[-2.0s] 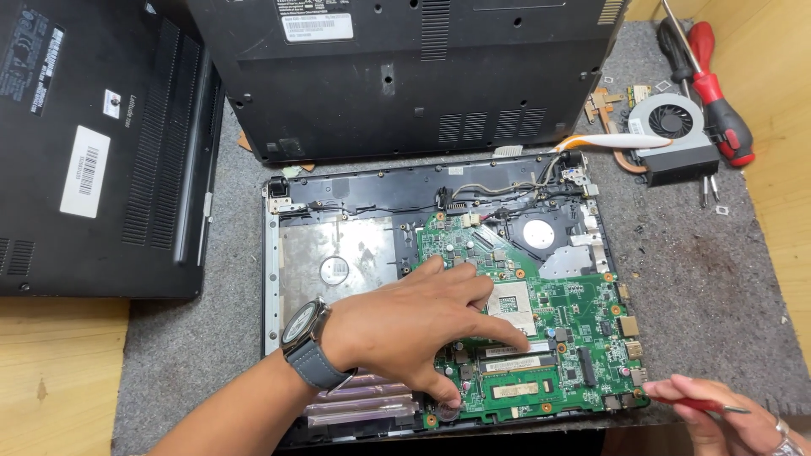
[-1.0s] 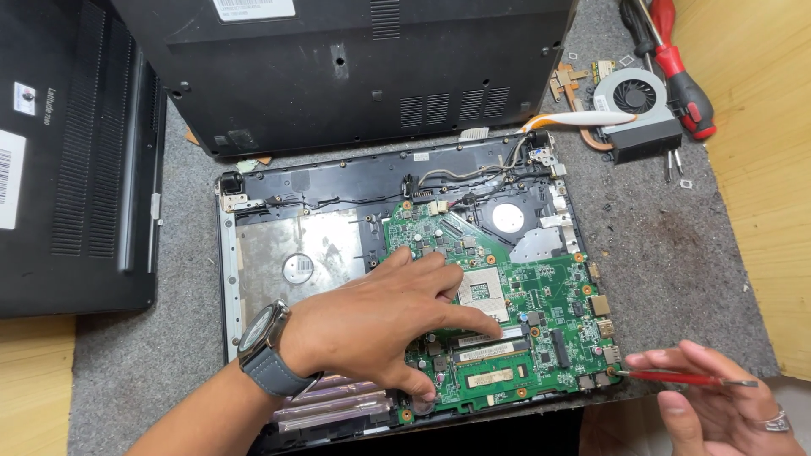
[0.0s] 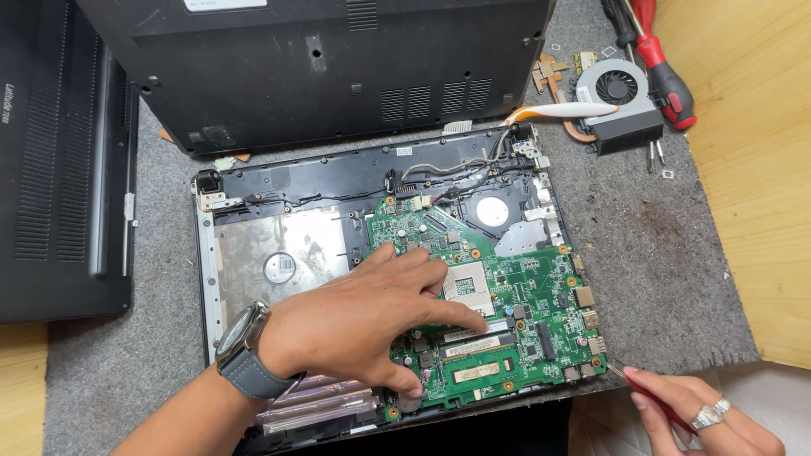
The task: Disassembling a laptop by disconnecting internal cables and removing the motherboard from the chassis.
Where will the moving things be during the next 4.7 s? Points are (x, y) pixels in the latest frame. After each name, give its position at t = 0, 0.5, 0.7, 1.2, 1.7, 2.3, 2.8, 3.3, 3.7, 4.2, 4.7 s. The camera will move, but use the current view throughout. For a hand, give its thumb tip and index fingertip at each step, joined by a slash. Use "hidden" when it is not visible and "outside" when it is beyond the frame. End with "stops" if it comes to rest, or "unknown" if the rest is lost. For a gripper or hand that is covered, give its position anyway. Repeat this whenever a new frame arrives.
small red precision screwdriver: (656, 403) (645, 405) (644, 411) (718, 416) (662, 371) (658, 366) (670, 384) (666, 371) (667, 367) (665, 369) (671, 379)
right hand: (644, 383)/(626, 368) (637, 386)/(618, 368) (626, 392)/(614, 371) (739, 416)/(747, 407) (670, 367)/(690, 366) (655, 373)/(689, 349) (654, 371)/(671, 344) (667, 376)/(705, 323) (663, 363)/(674, 337) (679, 370)/(689, 334) (682, 387)/(692, 331)

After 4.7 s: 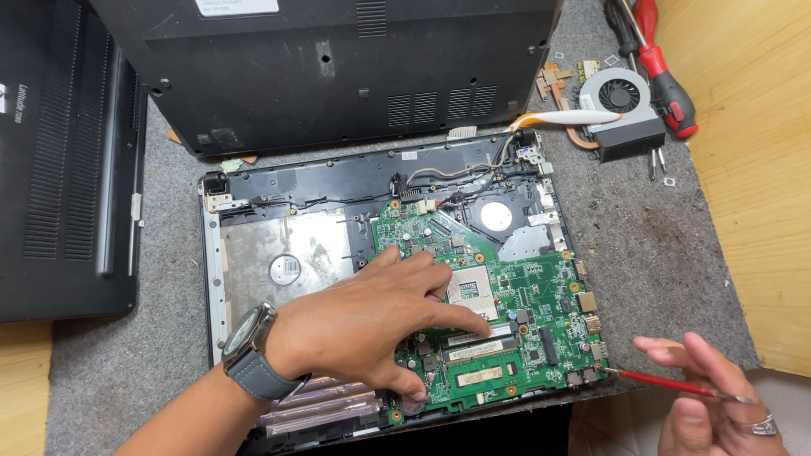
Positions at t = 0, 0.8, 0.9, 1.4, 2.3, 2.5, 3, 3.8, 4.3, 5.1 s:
left hand: (424, 402)/(484, 336) (426, 402)/(485, 336) (424, 400)/(484, 336) (426, 404)/(483, 337) (456, 317)/(451, 295) (456, 318)/(447, 297) (456, 318)/(446, 297) (455, 321)/(442, 300) stops
right hand: (683, 393)/(693, 338) (603, 370)/(604, 359) (607, 371)/(601, 363) (617, 373)/(602, 368) (625, 375)/(597, 366) (604, 376)/(603, 367) (603, 369)/(604, 368) (608, 375)/(606, 365) (603, 378)/(604, 371) (640, 343)/(638, 335)

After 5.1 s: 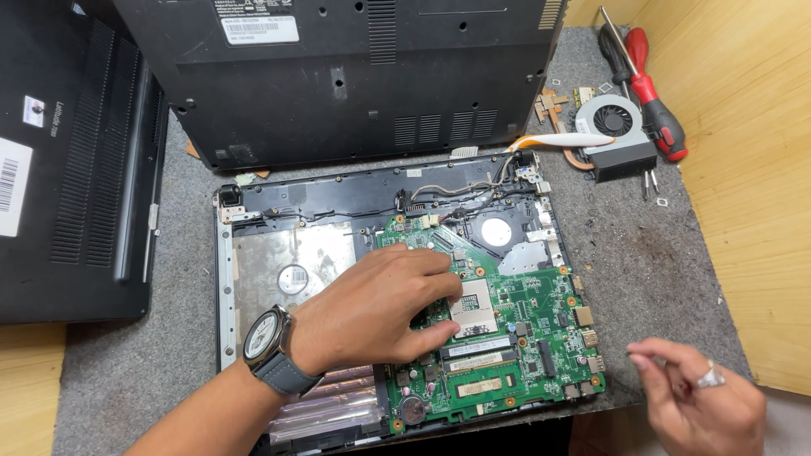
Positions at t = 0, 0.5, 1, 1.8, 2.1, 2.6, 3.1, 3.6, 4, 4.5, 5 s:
small red precision screwdriver: hidden (674, 300) (562, 332) (551, 346) (558, 334) (483, 339) (486, 337) hidden hidden hidden (561, 338)
left hand: (456, 328)/(440, 311) (458, 351)/(450, 324) (457, 350)/(451, 325) (457, 348)/(450, 322) (457, 349)/(450, 321) (456, 349)/(451, 320) (475, 327)/(460, 325) (561, 337)/(584, 325) (574, 339)/(597, 343) (571, 339)/(589, 344) (574, 365)/(563, 344)
right hand: (635, 353)/(633, 345) (666, 309)/(645, 268) (553, 332)/(550, 325) (540, 344)/(536, 332) (561, 334)/(548, 301) (506, 368)/(512, 327) (508, 337)/(491, 324) (548, 330)/(541, 319) (552, 334)/(546, 321) (564, 341)/(568, 313) (543, 352)/(573, 299)

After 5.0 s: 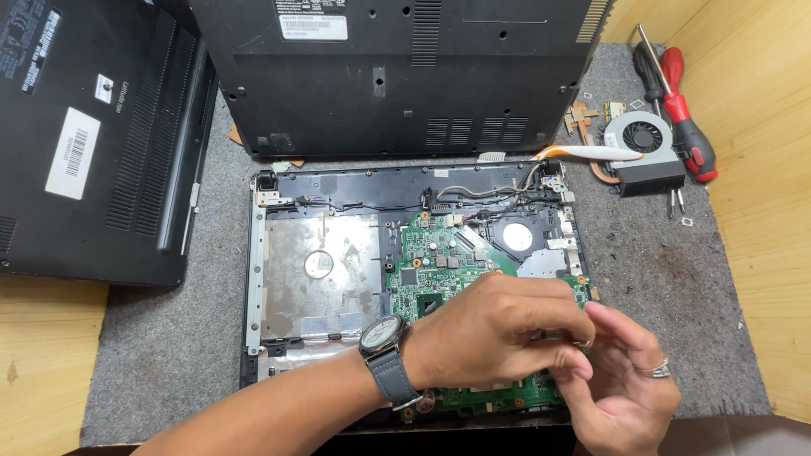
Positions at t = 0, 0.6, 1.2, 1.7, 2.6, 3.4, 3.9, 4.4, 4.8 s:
small red precision screwdriver: (577, 345) (578, 354) (576, 343) (576, 347) (565, 323) (549, 263) (559, 190) (533, 227) (550, 244)
left hand: (589, 369)/(580, 348) (584, 367)/(602, 354) (581, 358)/(597, 343) (591, 374)/(599, 350) (572, 306)/(587, 302) (554, 274)/(547, 273) (516, 259)/(508, 225) (494, 335)/(497, 296) (494, 333)/(500, 299)
right hand: (557, 358)/(591, 309) (564, 348)/(595, 308) (571, 340)/(598, 298) (562, 343)/(597, 302) (555, 335)/(585, 305) (559, 322)/(557, 292) (552, 190)/(546, 189) (522, 231)/(527, 230) (535, 255)/(573, 263)

